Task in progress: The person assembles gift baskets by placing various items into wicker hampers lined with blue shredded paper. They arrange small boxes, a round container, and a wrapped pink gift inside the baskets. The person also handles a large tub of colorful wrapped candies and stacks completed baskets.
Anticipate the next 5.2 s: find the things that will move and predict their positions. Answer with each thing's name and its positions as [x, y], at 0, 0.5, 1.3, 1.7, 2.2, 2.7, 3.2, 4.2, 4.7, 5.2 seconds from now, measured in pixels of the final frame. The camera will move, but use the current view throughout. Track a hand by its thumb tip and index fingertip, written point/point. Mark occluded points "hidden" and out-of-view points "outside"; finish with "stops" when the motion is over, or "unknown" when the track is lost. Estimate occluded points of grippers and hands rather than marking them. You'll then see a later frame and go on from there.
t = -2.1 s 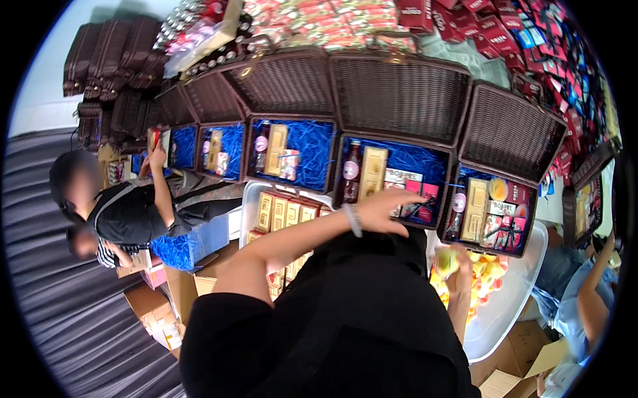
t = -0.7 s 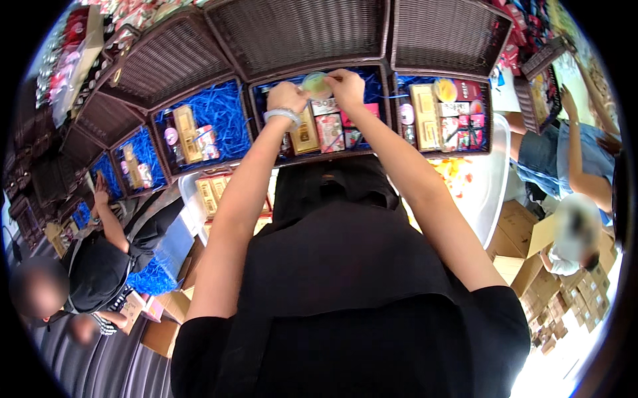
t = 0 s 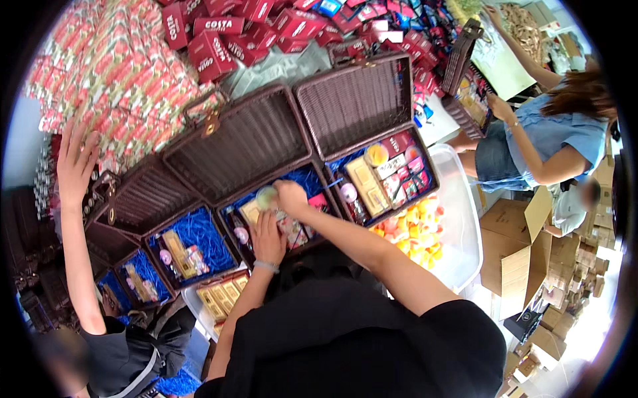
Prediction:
maroon Costa box: hidden hidden [305, 93] [292, 201] [301, 185] [292, 188] [296, 181] stops
yellow jelly cup: hidden hidden hidden hidden hidden hidden hidden hidden [352, 217] [311, 196]
left hand: [285, 234]/[275, 214] [284, 243]/[270, 215] [297, 220]/[286, 198] [286, 209]/[271, 189] [289, 206]/[283, 194] [280, 205]/[279, 188] [288, 209]/[291, 191] [300, 222]/[304, 199] [309, 219]/[311, 207] [311, 219]/[313, 206]
right hand: [273, 197]/[276, 189] [275, 200]/[278, 194] [302, 89]/[301, 70] [293, 201]/[295, 181] [317, 192]/[303, 171] [304, 188]/[294, 174] [310, 196]/[294, 185] [375, 253]/[382, 248] [350, 221]/[354, 204] [315, 189]/[315, 178]

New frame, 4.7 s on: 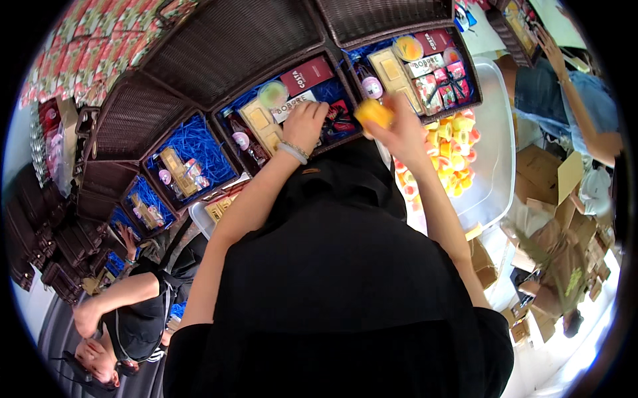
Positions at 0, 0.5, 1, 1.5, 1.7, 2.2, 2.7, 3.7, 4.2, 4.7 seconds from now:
yellow jelly cup: [374, 114] [324, 91] [328, 88] [330, 95] [330, 94] [327, 90] [325, 87] [330, 88] stops
brown wicker hamper: [401, 40] [401, 40] [401, 40] [401, 40] [401, 40] [401, 40] [401, 40] [402, 36] [432, 49] [467, 26]
left hand: [323, 119]/[326, 105] [326, 118]/[328, 104] [327, 115]/[323, 103] [329, 118]/[329, 105] [328, 115]/[328, 105] [335, 113]/[328, 113] [322, 97]/[314, 93] outside outside outside
right hand: [372, 121]/[378, 101] [330, 84]/[330, 72] [322, 71]/[323, 69] [326, 86]/[320, 78] [320, 90]/[321, 84] [328, 100]/[329, 76] [340, 103]/[336, 97] [422, 107]/[432, 106] [438, 123]/[450, 116] [475, 87]/[475, 85]

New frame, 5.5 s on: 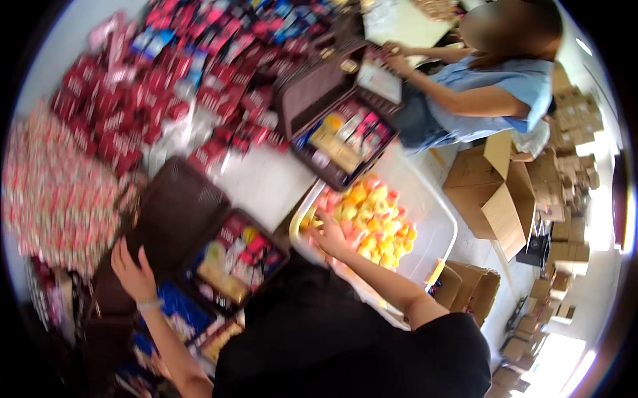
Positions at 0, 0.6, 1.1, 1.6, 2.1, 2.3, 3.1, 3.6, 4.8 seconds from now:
brown wicker hamper: [207, 242] [209, 238] [205, 239] [222, 224] [250, 188] stops
left hand: [139, 248]/[122, 237] [130, 249]/[108, 247] [128, 241]/[120, 240] [134, 245]/[127, 256] [163, 189]/[154, 199] [161, 186]/[151, 199] [162, 194]/[151, 189] [162, 194]/[148, 190] [171, 195]/[154, 188]
right hand: [308, 229]/[316, 213] [285, 250]/[279, 238] [288, 244]/[279, 229] [300, 237]/[292, 223] [324, 200]/[322, 196] [323, 199]/[320, 196] [307, 213]/[307, 213] stops

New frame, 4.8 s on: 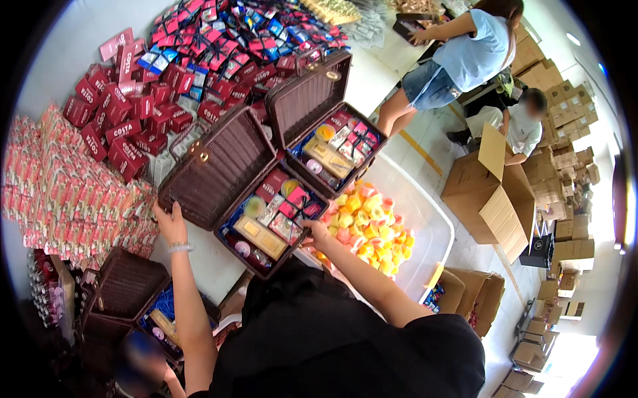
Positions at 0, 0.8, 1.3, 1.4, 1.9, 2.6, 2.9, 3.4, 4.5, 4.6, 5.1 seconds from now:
brown wicker hamper: [322, 127] [318, 130] [323, 123] [325, 122] [348, 115] [362, 83] [361, 75] [362, 81] stops
brown wicker hamper: [248, 195] [244, 197] [245, 195] [244, 195] [246, 196] [245, 200] [246, 197] [249, 191] [325, 117] [323, 122] [299, 142]
left hand: [174, 202]/[158, 195] [171, 204]/[154, 197] [171, 206]/[155, 198] [171, 207]/[154, 199] [168, 211]/[152, 203] [166, 215]/[144, 213] [160, 213]/[154, 210] [170, 215]/[172, 210] [285, 112]/[266, 109] [271, 145]/[251, 135] [159, 346]/[151, 352]
right hand: [302, 222]/[301, 223] [330, 187]/[329, 188] [348, 185]/[346, 183] [356, 182]/[353, 179] [375, 174]/[370, 169] [387, 124]/[383, 123] [386, 116]/[382, 116] [290, 242]/[302, 229] [370, 149]/[370, 153] [374, 147]/[373, 152] [244, 267]/[239, 244]

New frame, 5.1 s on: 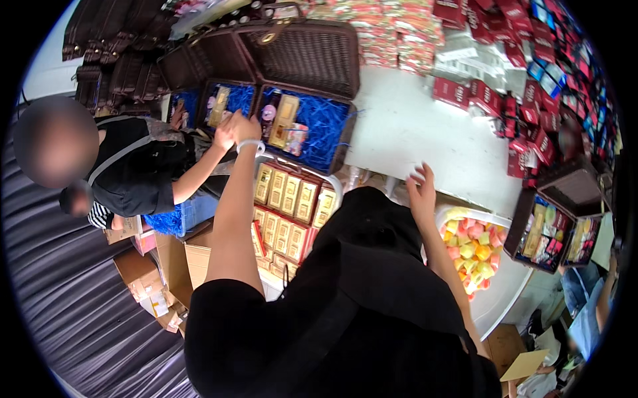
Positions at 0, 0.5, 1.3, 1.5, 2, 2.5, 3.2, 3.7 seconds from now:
brown wicker hamper: [304, 95] [311, 99] [420, 139] [420, 143] [419, 150] [459, 124] [468, 130] [468, 130]
brown wicker hamper: [228, 84] [235, 84] [311, 114] [317, 112] [315, 115] [346, 96] [358, 102] [358, 102]
pink floral packet: [295, 138] [295, 138] [295, 138] [295, 138] [295, 138] [295, 138] [461, 177] [455, 179]
left hand: [255, 115]/[242, 109] [272, 113]/[262, 108] [298, 95]/[288, 94] [273, 86]/[266, 82] [258, 84]/[259, 81] [289, 67]/[291, 68] [451, 182]/[458, 166] [421, 202]/[432, 172]
right hand: [410, 178]/[427, 162] [363, 100]/[377, 89] [481, 151]/[490, 140] [475, 144]/[485, 133] [470, 156]/[483, 144] [507, 131]/[517, 119] [465, 179]/[471, 169] [456, 184]/[464, 168]

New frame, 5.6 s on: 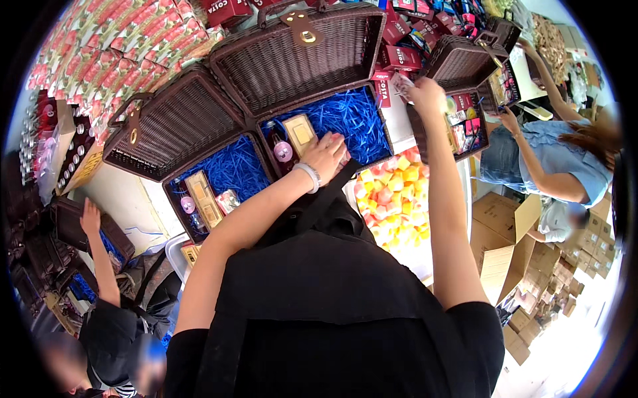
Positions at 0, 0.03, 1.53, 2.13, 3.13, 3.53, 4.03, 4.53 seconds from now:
white Bobore packet: [404, 88] [409, 90] [339, 124] [345, 122] [339, 127] stops
left hand: [337, 167]/[344, 145] [337, 167]/[345, 145] [325, 132]/[329, 118] [340, 131]/[343, 112] [330, 136]/[335, 125] [331, 136]/[336, 124] [351, 120]/[357, 104] [366, 150]/[375, 136]
right hand: [410, 88]/[417, 87] [418, 93]/[422, 91] [343, 125]/[351, 113] [374, 132]/[363, 124] [348, 116]/[340, 95] [348, 124]/[345, 106] [355, 151]/[359, 132] [374, 132]/[371, 114]

